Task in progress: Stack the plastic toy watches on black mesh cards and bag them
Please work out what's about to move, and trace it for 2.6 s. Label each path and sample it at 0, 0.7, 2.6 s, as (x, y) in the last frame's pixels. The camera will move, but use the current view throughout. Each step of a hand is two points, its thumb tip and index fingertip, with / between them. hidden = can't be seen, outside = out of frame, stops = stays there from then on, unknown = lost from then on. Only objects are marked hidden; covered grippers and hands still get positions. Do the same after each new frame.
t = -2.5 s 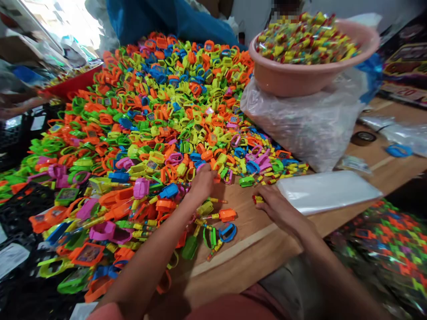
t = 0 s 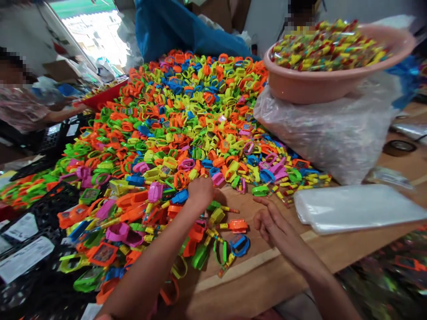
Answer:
orange toy watch: (218, 196) (237, 202) (207, 198)
left hand: (215, 191)/(213, 188) (240, 185)/(230, 188) (196, 180)/(190, 182)
right hand: (261, 209)/(252, 201) (251, 206)/(244, 202) (284, 199)/(277, 193)

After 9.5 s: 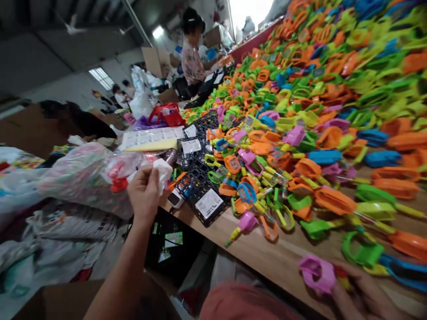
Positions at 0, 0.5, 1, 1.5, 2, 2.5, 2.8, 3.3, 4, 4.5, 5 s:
white tissue: (162, 172) (137, 178) hidden hidden hidden hidden hidden hidden hidden hidden hidden
pink toy watch: hidden hidden (332, 250) (360, 249) (370, 246) (347, 231) (343, 239) (300, 247) (273, 250) (323, 196) (332, 174)
left hand: (158, 170)/(160, 174) (165, 161)/(163, 163) (245, 202)/(247, 197) (383, 270)/(351, 249) outside/(391, 262) (380, 239)/(335, 235) (379, 256)/(335, 248) (315, 260)/(297, 254) (265, 256)/(262, 245) (263, 218)/(268, 192) (281, 203)/(283, 173)

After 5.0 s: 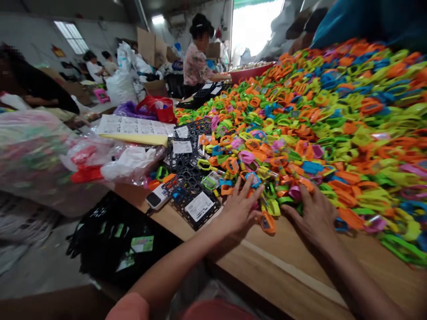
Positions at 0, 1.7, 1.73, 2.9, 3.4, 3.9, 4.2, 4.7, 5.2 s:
pink toy watch: (296, 193) (304, 203) stops
black mesh card: (192, 202) (242, 249) (242, 250) (246, 253) (253, 253) (265, 247) (257, 263) (254, 261) (260, 247)
pink toy watch: hidden (281, 226) (281, 228) (204, 235) (212, 233) (215, 244) (210, 249) stops
blue toy watch: hidden (247, 190) (247, 190) (247, 190) (253, 201) (228, 231) (218, 235) stops
orange toy watch: hidden hidden hidden hidden hidden (242, 205) (241, 204) (240, 210) (222, 226)
left hand: (257, 212)/(263, 187) (249, 298)/(262, 291) (247, 294)/(260, 285) (219, 246)/(214, 220) (213, 238)/(213, 222) (225, 243)/(224, 221) (226, 246)/(225, 222) (221, 247)/(221, 223) (222, 246)/(223, 223)
right hand: (284, 201)/(297, 184) (277, 245)/(275, 238) (277, 245)/(275, 238) (247, 215)/(245, 214) (247, 220)/(247, 217) (231, 241)/(222, 239) (239, 220)/(232, 220) (244, 220)/(238, 219) (231, 235)/(218, 231)

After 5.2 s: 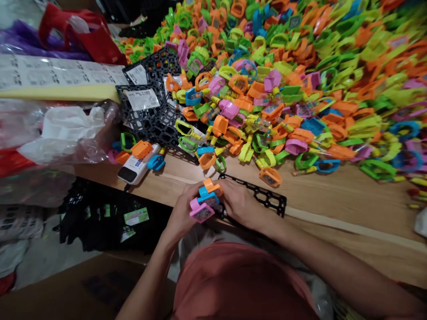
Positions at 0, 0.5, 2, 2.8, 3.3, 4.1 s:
black mesh card: (252, 199) (243, 212) (240, 219) (237, 226) (221, 207) (230, 195)
pink toy watch: (202, 211) (192, 215) (183, 214) (187, 219) (168, 214) (188, 203)
blue toy watch: (208, 197) (200, 202) (192, 202) (197, 207) (175, 199) (194, 188)
orange toy watch: (212, 188) (205, 191) (198, 192) (204, 197) (180, 187) (198, 177)
orange toy watch: (207, 160) (210, 159) (206, 183) (209, 187) (183, 178) (198, 169)
orange toy watch: hidden hidden (237, 167) (217, 177) (188, 168) (203, 157)
blue toy watch: (206, 150) (206, 150) (206, 150) (206, 150) (219, 157) (223, 189)
left hand: (214, 207)/(213, 184) (208, 210)/(206, 192) (199, 209)/(200, 201) (200, 213)/(203, 196) (180, 207)/(178, 208) (197, 200)/(196, 189)
right hand: (222, 195)/(209, 194) (225, 157)/(219, 158) (243, 181)/(239, 177) (222, 182)/(217, 187) (234, 157)/(227, 158) (215, 204)/(216, 202)

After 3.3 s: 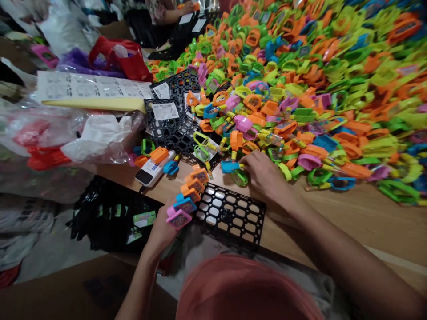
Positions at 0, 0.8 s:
black mesh card: (230, 216) (239, 204)
pink toy watch: (178, 218) (197, 209)
blue toy watch: (185, 204) (203, 195)
orange toy watch: (190, 193) (207, 185)
orange toy watch: (195, 184) (210, 176)
orange toy watch: (199, 175) (214, 166)
blue toy watch: (230, 166) (235, 196)
left hand: (190, 212)/(188, 213) (206, 206)/(206, 196)
right hand: (245, 167)/(237, 168) (225, 211)/(227, 209)

